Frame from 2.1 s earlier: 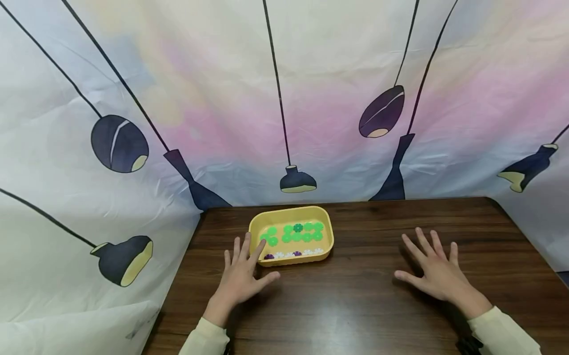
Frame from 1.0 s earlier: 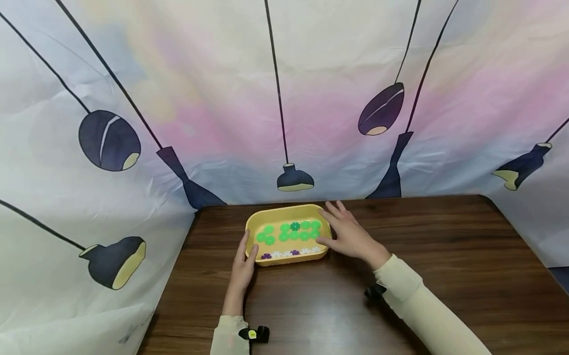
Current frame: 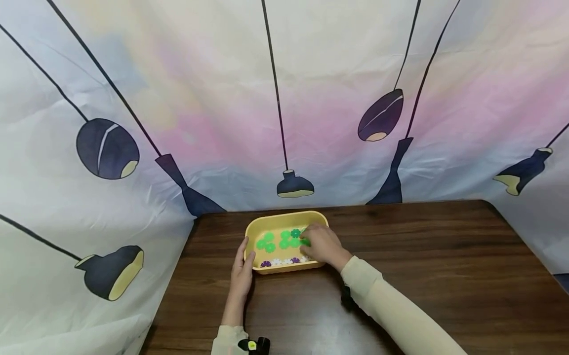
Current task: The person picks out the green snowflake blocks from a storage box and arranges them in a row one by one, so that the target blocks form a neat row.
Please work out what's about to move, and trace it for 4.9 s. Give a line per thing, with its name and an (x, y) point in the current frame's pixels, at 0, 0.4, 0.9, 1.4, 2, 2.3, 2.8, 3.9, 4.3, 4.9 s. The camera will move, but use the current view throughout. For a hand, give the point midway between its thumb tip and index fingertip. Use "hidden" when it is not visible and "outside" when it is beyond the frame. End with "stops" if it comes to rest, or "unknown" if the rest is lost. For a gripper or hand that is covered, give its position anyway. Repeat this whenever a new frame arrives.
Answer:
light green snowflake block: (305, 243) (305, 244) hidden hidden hidden hidden hidden (304, 226) (328, 222) (342, 236)
right hand: (292, 245) (296, 255) (298, 248) (295, 245) (295, 247) (297, 248) (295, 247) (294, 227) (318, 224) (334, 236)

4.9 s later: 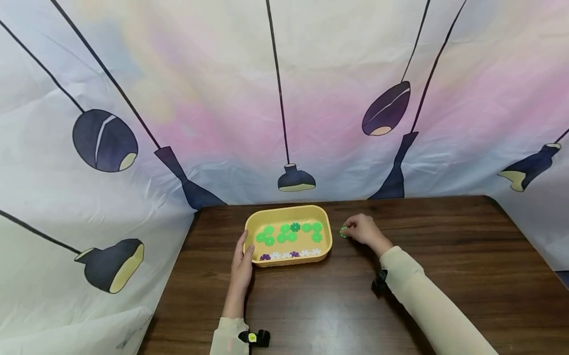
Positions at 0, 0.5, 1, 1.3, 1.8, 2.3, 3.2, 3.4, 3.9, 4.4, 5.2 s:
light green snowflake block: (317, 237) (317, 237) (317, 237) (315, 237) (312, 240) (309, 240) (314, 220) (326, 212) (342, 218) (352, 230) (352, 231)
right hand: (335, 232) (336, 232) (318, 221) (306, 243) (304, 245) (299, 244) (301, 220) (315, 213) (333, 220) (346, 227) (347, 228)

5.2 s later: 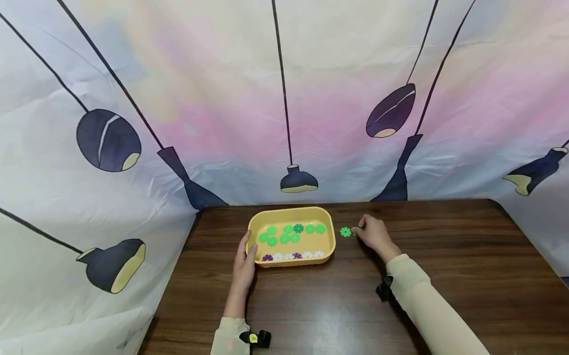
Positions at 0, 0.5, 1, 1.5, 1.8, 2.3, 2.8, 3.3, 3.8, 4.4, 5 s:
light green snowflake block: (295, 238) (295, 238) (295, 238) (295, 238) (301, 241) (302, 239) (315, 220) (355, 210) (371, 223) (372, 230) (370, 232)
right hand: (349, 230) (349, 226) (299, 225) (298, 247) (303, 244) (299, 244) (308, 226) (345, 215) (365, 226) stops

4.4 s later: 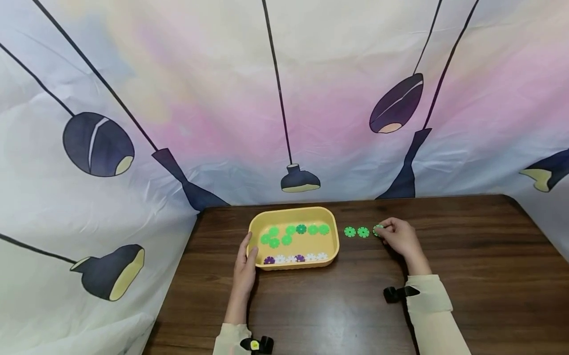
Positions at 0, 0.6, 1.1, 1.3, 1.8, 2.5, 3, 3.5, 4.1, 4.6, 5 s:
light green snowflake block: (286, 241) (286, 241) (286, 241) (287, 242) (288, 249) (285, 246) (301, 227) (367, 223) (391, 231) stops
right hand: (371, 229) (372, 224) (283, 239) (276, 244) (279, 255) (274, 251) (289, 230) (356, 221) (380, 228) (380, 229) (376, 221)

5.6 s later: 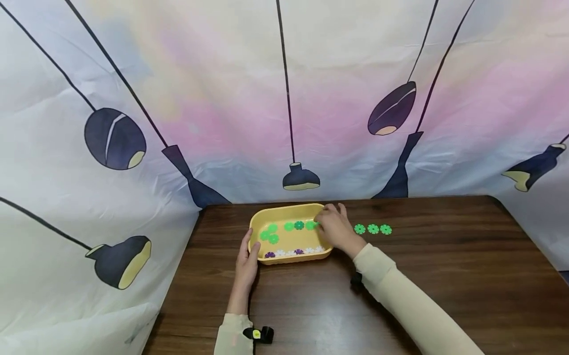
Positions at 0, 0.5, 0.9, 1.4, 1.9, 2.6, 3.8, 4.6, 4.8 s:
light green snowflake block: (318, 226) (319, 228) (318, 230) (320, 215) (373, 217) (399, 226) stops
right hand: (309, 224) (315, 232) (313, 232) (316, 217) (368, 216) (394, 225) (316, 220) (308, 236) (307, 236)

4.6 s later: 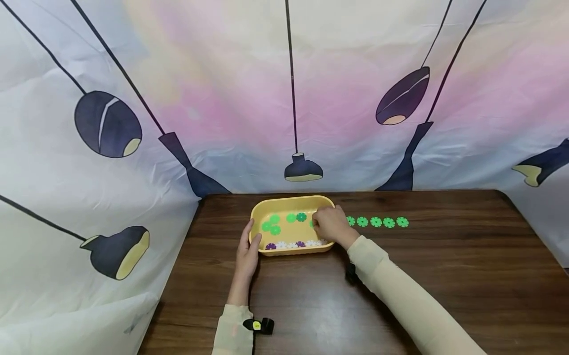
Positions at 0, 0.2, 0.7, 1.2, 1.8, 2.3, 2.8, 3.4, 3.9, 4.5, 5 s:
light green snowflake block: (313, 222) (313, 223) (310, 218) (348, 205) (410, 217) (416, 220) stops
dark green snowflake block: (301, 217) (301, 217) (301, 217) (301, 217) (301, 217) (301, 217) (301, 217) (301, 217) (302, 225) (301, 222) (329, 211)
right hand: (310, 229) (308, 229) (301, 224) (340, 207) (402, 214) (408, 219) unknown

